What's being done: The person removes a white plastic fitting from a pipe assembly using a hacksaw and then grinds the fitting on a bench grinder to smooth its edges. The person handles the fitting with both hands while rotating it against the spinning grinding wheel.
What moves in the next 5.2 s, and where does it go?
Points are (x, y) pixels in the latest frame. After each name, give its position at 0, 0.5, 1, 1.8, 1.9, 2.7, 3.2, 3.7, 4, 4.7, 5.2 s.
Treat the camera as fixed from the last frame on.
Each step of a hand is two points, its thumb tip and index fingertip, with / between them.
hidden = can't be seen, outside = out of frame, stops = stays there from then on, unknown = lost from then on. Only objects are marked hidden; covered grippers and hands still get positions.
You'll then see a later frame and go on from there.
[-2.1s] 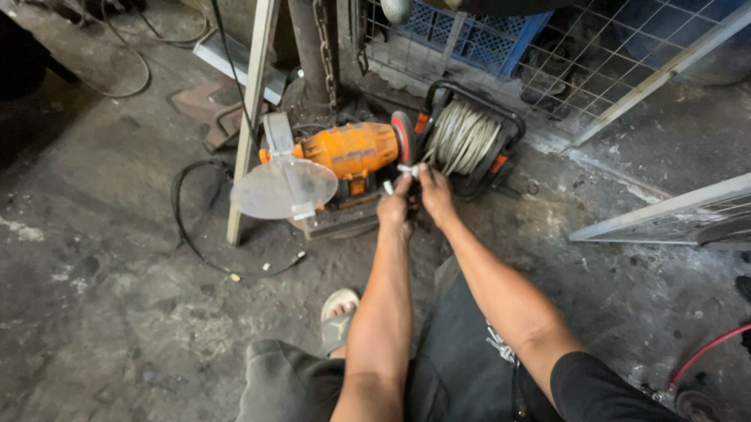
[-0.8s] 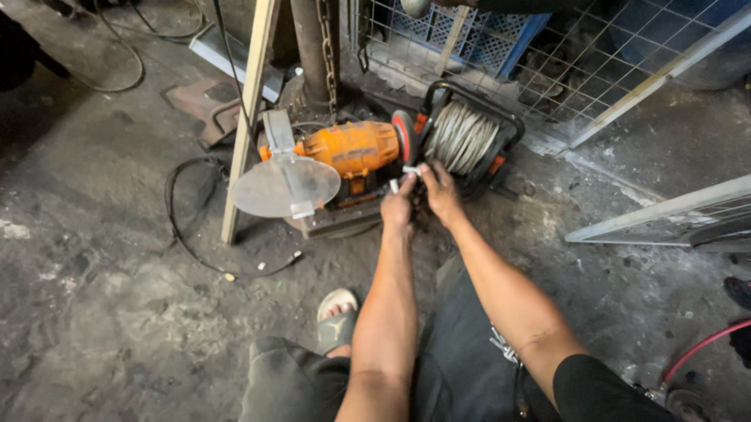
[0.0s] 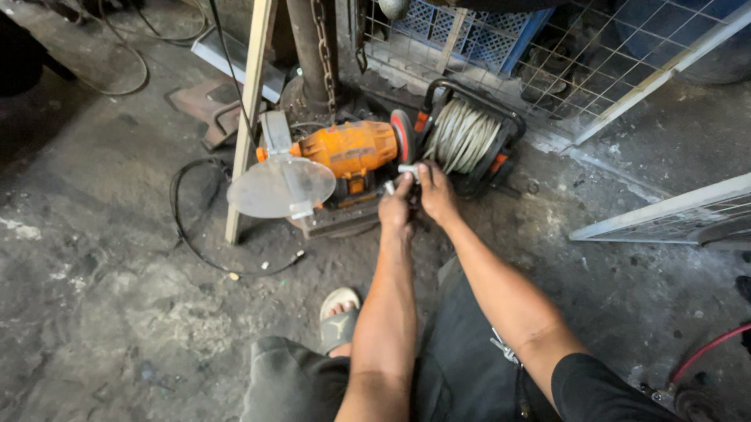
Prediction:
small silvery-white metal lever fitting: (411, 170) (412, 171) (413, 174) (414, 175) (416, 175) (411, 177) (410, 179) (412, 185) (410, 185) (413, 189) (423, 200)
small silvery-white metal lever fitting: (390, 188) (390, 187) (393, 188) (393, 189) (396, 188) (392, 191) (392, 192) (392, 199) (390, 201) (393, 204) (399, 209)
left hand: (408, 175)/(413, 176) (408, 175)/(413, 177) (409, 175)/(414, 181) (412, 178)/(415, 178) (413, 179)/(415, 178) (409, 180)/(413, 184) (406, 181)/(407, 192) (408, 188)/(410, 196) (406, 190)/(409, 197) (412, 193)/(414, 197) (420, 202)/(419, 204)
right hand: (421, 159)/(416, 159) (422, 153)/(416, 163) (423, 154)/(417, 167) (424, 155)/(419, 175) (425, 156)/(419, 176) (425, 167)/(417, 168) (418, 173)/(413, 174) (421, 182)/(414, 180) (418, 181)/(413, 181) (425, 173)/(415, 192) (432, 188)/(424, 197)

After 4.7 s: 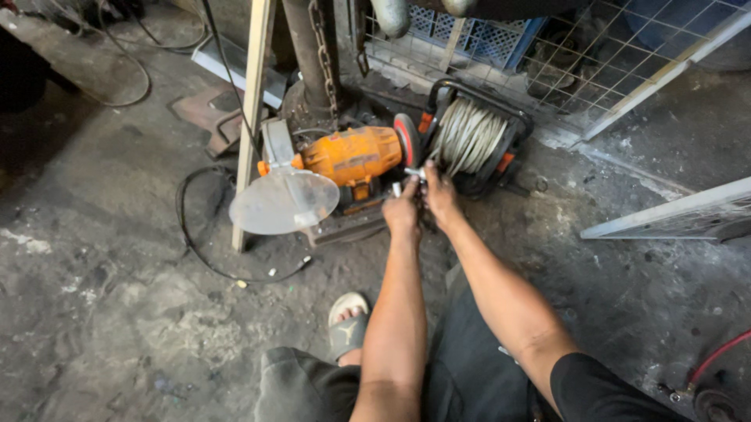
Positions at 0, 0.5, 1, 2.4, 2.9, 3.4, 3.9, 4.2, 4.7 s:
small silvery-white metal lever fitting: (417, 173) (427, 184) (418, 182) (415, 182) (422, 185) (423, 189) (430, 193) (431, 192) (434, 197)
small silvery-white metal lever fitting: (397, 189) (403, 194) (398, 196) (396, 199) (401, 201) (404, 206) (404, 206) (402, 207) (409, 211)
left hand: (415, 178)/(417, 181) (424, 186)/(423, 188) (416, 187)/(417, 194) (415, 190)/(416, 192) (423, 191)/(424, 194) (425, 194)/(426, 197) (425, 199)/(426, 199) (425, 199)/(426, 199) (432, 203)/(430, 202)
right hand: (428, 156)/(418, 176) (435, 171)/(427, 181) (429, 174)/(427, 175) (428, 165)/(420, 179) (431, 165)/(424, 183) (432, 171)/(423, 185) (443, 175)/(431, 189) (444, 176)/(431, 188) (448, 185)/(432, 188)

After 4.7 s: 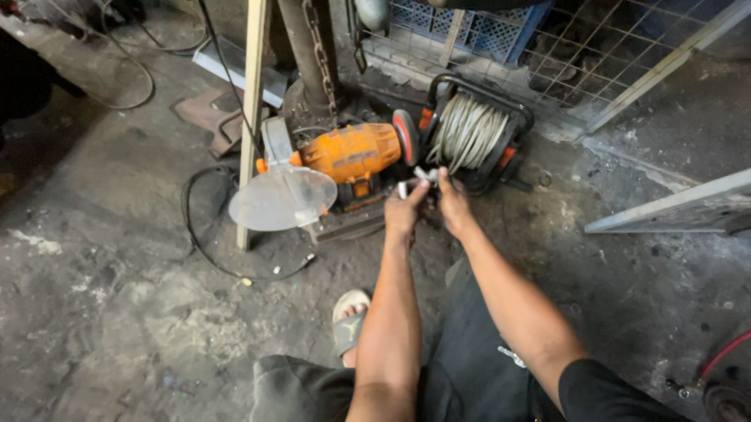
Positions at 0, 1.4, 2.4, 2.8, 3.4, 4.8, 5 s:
small silvery-white metal lever fitting: (427, 176) (429, 213) (430, 197) (429, 198) (425, 184) stops
small silvery-white metal lever fitting: (402, 190) hidden (325, 234) stops
left hand: (425, 182)/(424, 182) (408, 194)/(406, 186) (309, 221)/(307, 219) (345, 224)/(339, 237) (419, 175)/(424, 174) stops
right hand: (440, 162)/(425, 167) (430, 224)/(431, 214) (426, 203)/(429, 200) (420, 204)/(433, 194) (421, 192)/(426, 179) (420, 197)/(426, 184) (421, 198)/(427, 184)

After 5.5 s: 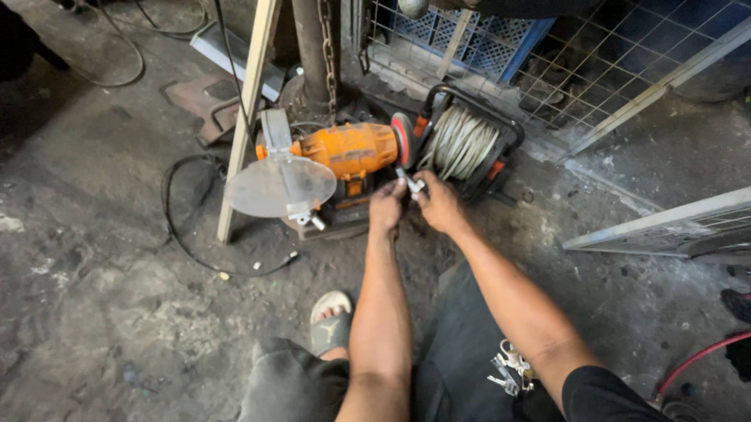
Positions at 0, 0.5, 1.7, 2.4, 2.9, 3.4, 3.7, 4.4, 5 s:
small silvery-white metal lever fitting: (411, 182) (416, 179) (415, 178) (411, 177) (410, 177) (416, 188) (411, 190) (420, 204) (420, 206)
left hand: (403, 176)/(410, 178) (412, 178)/(413, 179) (411, 181)/(414, 180) (412, 180)/(412, 178) (411, 182)/(413, 180) (414, 187)/(416, 186) (409, 192)/(412, 190) (419, 204)/(419, 204) (416, 204)/(418, 203)
right hand: (414, 193)/(416, 175) (419, 186)/(425, 161) (419, 180)/(425, 163) (417, 177)/(414, 175) (421, 176)/(415, 187) (427, 181)/(425, 199) (427, 189)/(423, 203) (436, 195)/(432, 218) (434, 207)/(430, 199)

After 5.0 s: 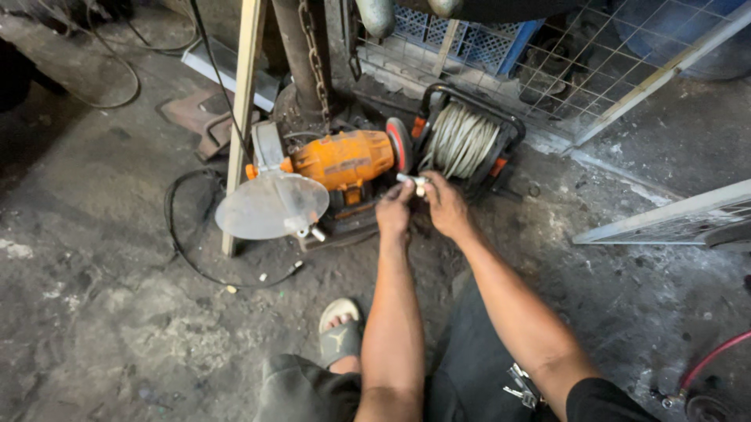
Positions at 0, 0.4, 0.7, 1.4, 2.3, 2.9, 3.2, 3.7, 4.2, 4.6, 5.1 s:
small silvery-white metal lever fitting: (413, 182) (416, 181) (413, 181) (412, 182) (415, 188) (417, 188) (415, 190) (426, 213) (436, 235) (441, 224) (424, 194)
left hand: (409, 180)/(412, 180) (412, 180)/(417, 179) (410, 180)/(416, 180) (409, 183)/(418, 186) (411, 187)/(416, 186) (414, 190)/(422, 190) (415, 189)/(418, 187) (422, 207)/(425, 208) (404, 291)/(405, 296) (418, 277)/(414, 280) (426, 199)/(425, 194)
right hand: (425, 181)/(422, 174) (427, 178)/(423, 176) (424, 174)/(420, 176) (426, 173)/(422, 187) (430, 179)/(421, 186) (431, 177)/(423, 190) (430, 182)/(424, 184) (445, 193)/(444, 190) (442, 228)/(437, 207) (432, 221)/(440, 215) (434, 199)/(434, 186)

